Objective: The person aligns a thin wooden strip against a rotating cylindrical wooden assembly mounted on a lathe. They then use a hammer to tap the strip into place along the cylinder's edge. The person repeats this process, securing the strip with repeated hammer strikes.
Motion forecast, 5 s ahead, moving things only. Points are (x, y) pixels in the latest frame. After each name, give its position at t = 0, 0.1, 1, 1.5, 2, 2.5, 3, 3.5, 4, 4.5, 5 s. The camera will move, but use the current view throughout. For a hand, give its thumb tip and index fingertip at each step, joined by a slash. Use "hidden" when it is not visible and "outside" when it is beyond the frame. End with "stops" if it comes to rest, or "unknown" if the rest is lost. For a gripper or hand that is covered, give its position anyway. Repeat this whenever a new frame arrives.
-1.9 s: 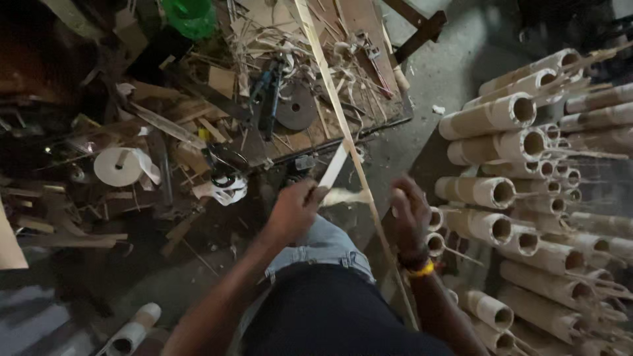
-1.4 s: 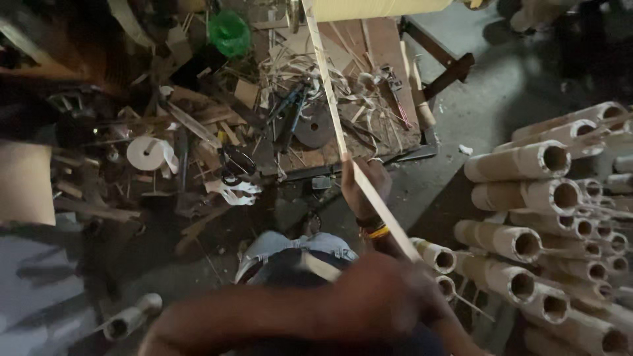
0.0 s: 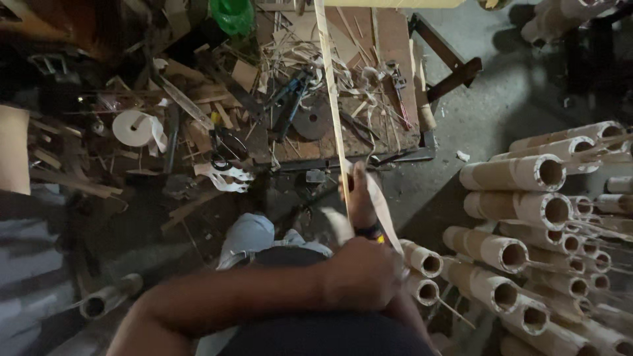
white tape strip: (386, 220) (386, 216) (339, 201) (371, 213) (332, 201) (387, 213) (335, 212) (393, 232) (331, 230) (374, 255) (329, 237)
long thin wooden strip: (340, 148) (340, 147) (350, 159) (354, 179) stops
left hand: (390, 270)/(394, 256) (371, 267)/(377, 263) (338, 227)/(330, 236) (342, 186)/(336, 182) (324, 219)/(320, 222) (357, 215)/(346, 197) (327, 228)/(320, 235) (380, 247)/(368, 233) (324, 241)/(316, 245) (363, 256)/(358, 240) (322, 251)/(312, 261)
right hand: (355, 165)/(344, 173) (348, 172)/(336, 181) (338, 196)/(352, 182) (337, 199)/(325, 214) (357, 209)/(351, 208) (341, 205)/(331, 213) (354, 221)/(354, 219) (348, 232)/(345, 228) (360, 236)/(344, 233) (345, 242)/(337, 236) (345, 243)/(361, 228)

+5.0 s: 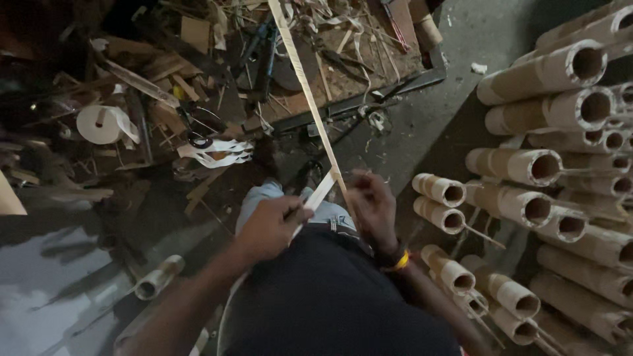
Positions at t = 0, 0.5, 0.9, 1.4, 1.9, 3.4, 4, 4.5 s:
white tape strip: (318, 195) (342, 176) (321, 205) (364, 183) (325, 214) (348, 186) (324, 216) (327, 186)
long thin wooden strip: (319, 124) (319, 124) (319, 124) (319, 124) (319, 129) (317, 150) (314, 139) (318, 142)
left hand: (312, 212)/(305, 223) (337, 189)/(329, 168) (313, 223)/(312, 226) (337, 202)/(331, 182) (320, 225)/(315, 228) (336, 216)/(328, 205) (317, 221)/(307, 226) (333, 180)/(329, 178)
right hand: (336, 198)/(351, 179) (330, 207)/(322, 208) (349, 201)/(346, 200) (334, 209)/(328, 211) (347, 216)/(350, 209) (330, 219)/(322, 215) (343, 211)/(340, 201) (339, 207)/(329, 205)

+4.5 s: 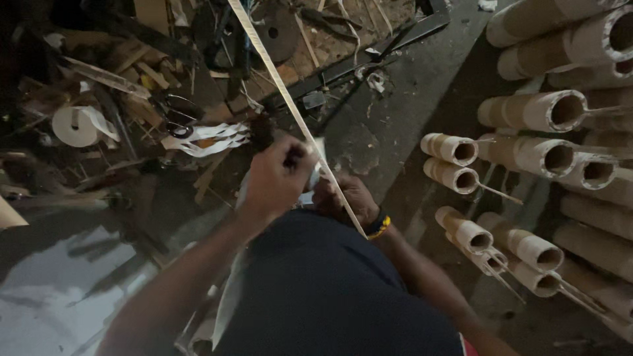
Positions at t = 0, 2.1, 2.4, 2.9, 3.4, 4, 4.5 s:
white tape strip: (315, 163) hidden (352, 166) (339, 176) (338, 177) (381, 143) (339, 162)
long thin wooden strip: (297, 117) (297, 117) (297, 117) (332, 115) (325, 105) stops
left hand: (318, 158)/(315, 155) (294, 153)/(300, 150) (337, 179)/(334, 175) (325, 182)/(327, 180) (324, 182)/(326, 183) (356, 135)/(358, 138) (346, 156)/(345, 150)
right hand: (333, 183)/(322, 182) outside (306, 91)/(307, 85) (357, 179)/(359, 176) (346, 151)/(342, 149) (359, 145)/(353, 151) (333, 159)/(323, 167)

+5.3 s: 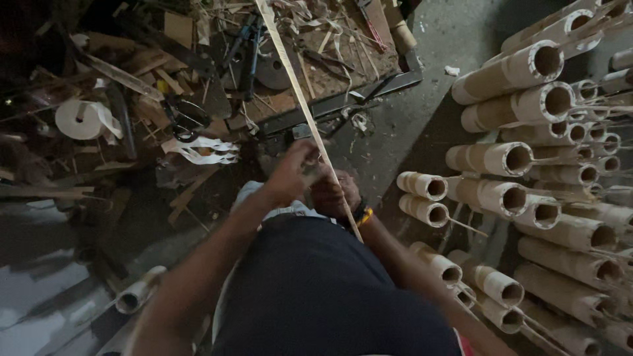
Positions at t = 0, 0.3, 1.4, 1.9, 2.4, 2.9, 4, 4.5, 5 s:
long thin wooden strip: (309, 119) (309, 119) (306, 103) (298, 82) (305, 69) stops
ball-peen hammer: (122, 117) (122, 117) (122, 117) (122, 117) (122, 117) hidden (27, 15) outside outside
flat dark metal bar: (184, 55) (184, 55) (184, 55) (184, 55) (184, 55) (184, 55) (184, 55) (172, 63) (164, 52)
left hand: (326, 167)/(325, 147) (323, 170)/(311, 169) (326, 167)/(320, 168) (325, 161)/(320, 162) (238, 154)/(231, 149) (161, 120)/(118, 103) (71, 77)/(66, 68) (197, 71)/(174, 77) (200, 67)/(164, 64)
right hand: (323, 171)/(319, 183) (322, 173)/(317, 179) (336, 168)/(330, 165) (331, 164)/(336, 171) (337, 162)/(330, 164) (334, 57)/(318, 64) (148, 10)/outside outside outside

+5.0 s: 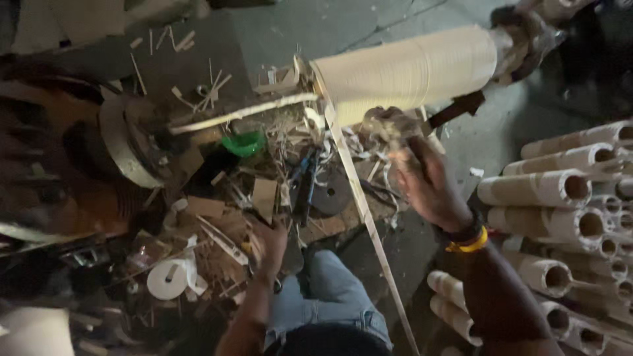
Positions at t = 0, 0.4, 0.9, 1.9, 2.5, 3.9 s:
long thin wooden strip: (368, 218) (368, 218) (359, 209) (362, 216) (360, 215) (346, 195)
ball-peen hammer: (404, 146) (360, 97) (350, 85) (346, 100) (350, 108) (396, 215)
left hand: (279, 216)/(246, 211) (339, 204)/(340, 193) (358, 189)/(365, 202) (356, 190)/(362, 204) (356, 198)/(361, 206) (300, 66)/(297, 63)
right hand: (402, 159)/(397, 154) (362, 107)/(365, 123) (364, 103)/(370, 109) (365, 120)/(365, 115) (362, 122)/(363, 122) (382, 223)/(381, 219)

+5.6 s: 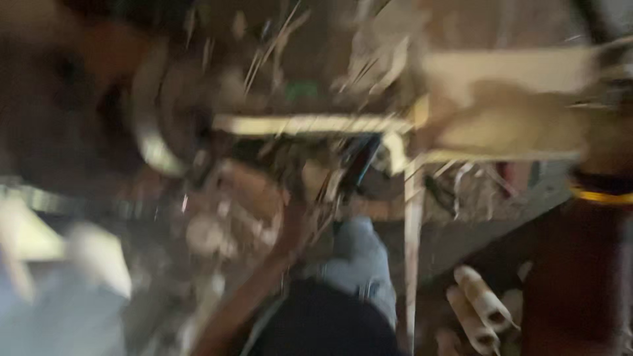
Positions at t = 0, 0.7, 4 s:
ball-peen hammer: (596, 30) (590, 83) (444, 243)
flat dark metal bar: (294, 178) outside (417, 31)
left hand: (312, 209)/(300, 188) outside outside
right hand: (600, 71)/(609, 79) (607, 74)/(606, 96) (404, 223)/(426, 209)

